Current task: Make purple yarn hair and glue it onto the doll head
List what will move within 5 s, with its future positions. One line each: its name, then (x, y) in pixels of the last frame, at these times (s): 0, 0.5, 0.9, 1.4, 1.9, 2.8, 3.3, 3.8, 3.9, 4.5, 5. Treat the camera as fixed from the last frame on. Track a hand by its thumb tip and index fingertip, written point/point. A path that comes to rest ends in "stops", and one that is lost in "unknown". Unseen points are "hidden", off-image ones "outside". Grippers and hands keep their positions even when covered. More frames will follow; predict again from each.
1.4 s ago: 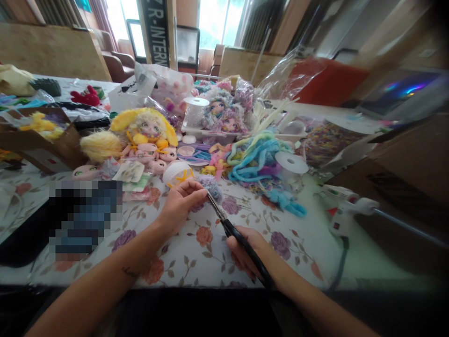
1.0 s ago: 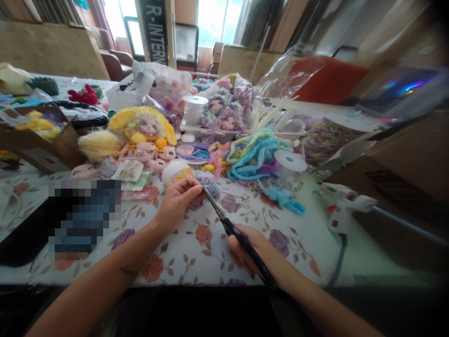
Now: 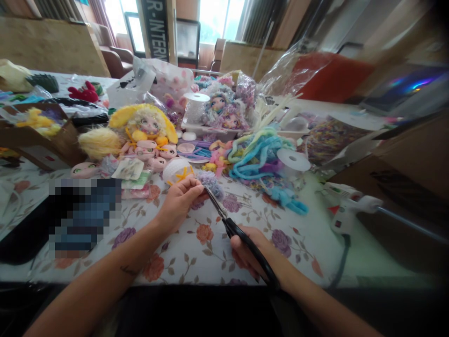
black-handled scissors: (233, 228) (233, 228) (232, 228) (234, 229) (232, 228) (233, 228) (234, 230) (234, 230) (234, 230) (234, 230) (262, 213)
right hand: (225, 234)/(237, 252) (234, 237)/(243, 258) (229, 237)/(238, 254) (234, 237)/(243, 257) (231, 236)/(240, 255) (234, 238)/(240, 255) (230, 240)/(239, 258) (237, 239)/(244, 260) (235, 239)/(243, 260) (231, 236)/(240, 258) (243, 213)/(257, 225)

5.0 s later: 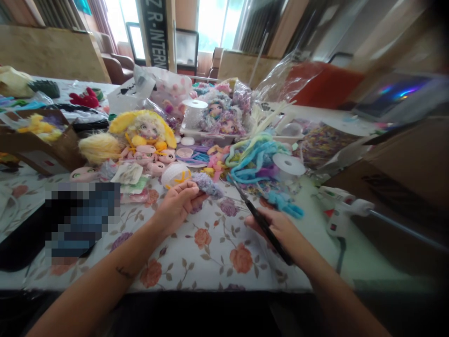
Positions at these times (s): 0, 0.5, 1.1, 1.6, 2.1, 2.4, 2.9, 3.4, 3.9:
black-handled scissors: (258, 217) (240, 210) (237, 239) (234, 234) (235, 235) (245, 227) (241, 203) (237, 201) (237, 202)
fluffy purple yarn piece: (206, 183) (209, 187) (207, 185) (207, 185) (208, 187) (209, 190) (214, 193) (213, 190) (215, 195)
left hand: (201, 187)/(196, 192) (205, 188)/(198, 193) (205, 189)/(198, 193) (204, 191)/(199, 196) (205, 192)/(200, 197) (205, 192)/(199, 195) (206, 192)/(198, 197) (198, 268)/(203, 270) (223, 217)/(221, 200)
right hand: (240, 217)/(254, 229) (239, 215)/(250, 220) (237, 251)/(243, 260) (237, 243)/(240, 256) (232, 242)/(232, 250) (254, 236)/(248, 248) (244, 208)/(250, 209) (238, 205)/(244, 203) (242, 198)/(242, 194)

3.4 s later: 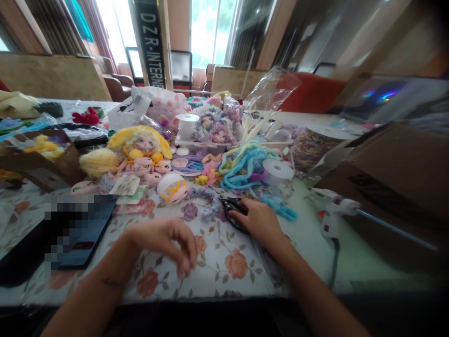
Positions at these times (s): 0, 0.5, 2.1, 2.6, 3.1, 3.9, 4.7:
black-handled scissors: (232, 207) (231, 208) (240, 211) stops
fluffy purple yarn piece: (208, 197) (210, 202) (220, 198) stops
white doll head with yellow trim: (173, 188) (173, 188) hidden hidden (184, 193) (199, 205) (185, 191)
white hot glue gun: (335, 207) (335, 207) (335, 207) (335, 207) (339, 209) (250, 207) (233, 232)
left hand: (188, 270)/(194, 273) (217, 223)/(215, 207) unknown
right hand: (232, 211)/(238, 209) (235, 203)/(235, 200) (237, 188)/(238, 181) (348, 225)/(360, 222) (322, 217)/(332, 228) (227, 215)/(221, 203) (212, 244)/(210, 249)

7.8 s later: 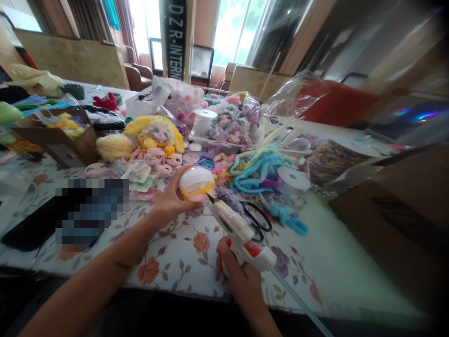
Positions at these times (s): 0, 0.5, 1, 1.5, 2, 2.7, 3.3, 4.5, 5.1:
right hand: (220, 240)/(220, 263) (222, 238)/(222, 260) (223, 238)/(222, 265) (220, 240)/(221, 266) (217, 242)/(219, 269) (216, 243)/(218, 272) (215, 244)/(214, 269) (218, 242)/(218, 264) (221, 239)/(220, 260)

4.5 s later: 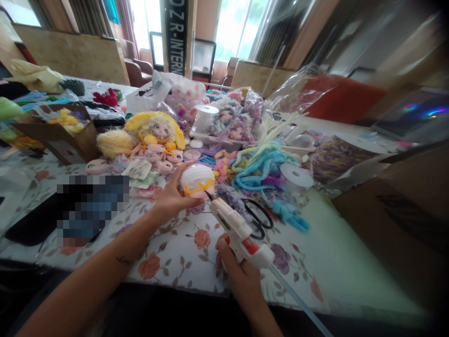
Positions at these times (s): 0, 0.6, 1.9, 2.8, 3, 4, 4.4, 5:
right hand: (219, 239)/(218, 260) (222, 236)/(220, 256) (219, 238)/(218, 265) (222, 238)/(221, 263) (220, 238)/(219, 264) (220, 241)/(213, 243) (216, 241)/(214, 251) (221, 238)/(219, 263)

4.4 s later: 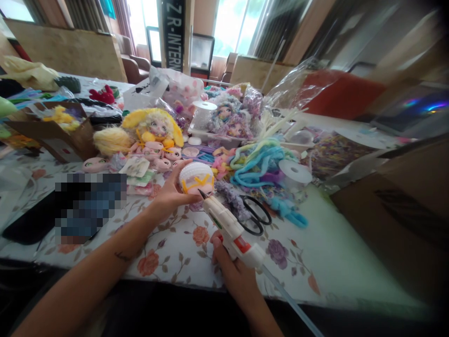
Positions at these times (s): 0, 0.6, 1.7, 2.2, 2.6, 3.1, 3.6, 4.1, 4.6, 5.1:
fluffy purple yarn piece: (229, 194) (229, 194) (229, 194) (229, 194) (229, 194) (229, 194) (222, 190) (240, 191) (244, 190) (218, 175)
white doll head with yellow trim: (196, 182) (196, 181) (195, 178) (197, 181) (195, 181) (195, 181) (187, 172) (208, 213) (211, 218) (217, 221)
white hot glue gun: (231, 231) (238, 228) (241, 226) (364, 243) (363, 222) (369, 221) stops
left hand: (203, 196)/(193, 161) (205, 195)/(194, 161) (201, 194)/(191, 159) (203, 193)/(197, 164) (204, 192)/(196, 165) (201, 192)/(193, 163) (194, 180)/(189, 157) (201, 231)/(212, 187) (207, 238)/(217, 194) (210, 245)/(221, 196)
right hand: (215, 237)/(213, 248) (219, 235)/(217, 259) (221, 234)/(218, 226) (328, 236)/(321, 240) (340, 222)/(344, 230) (324, 222)/(318, 220) (231, 195)/(232, 193) (245, 193)/(250, 185) (249, 185)/(248, 176) (213, 178)/(208, 168)

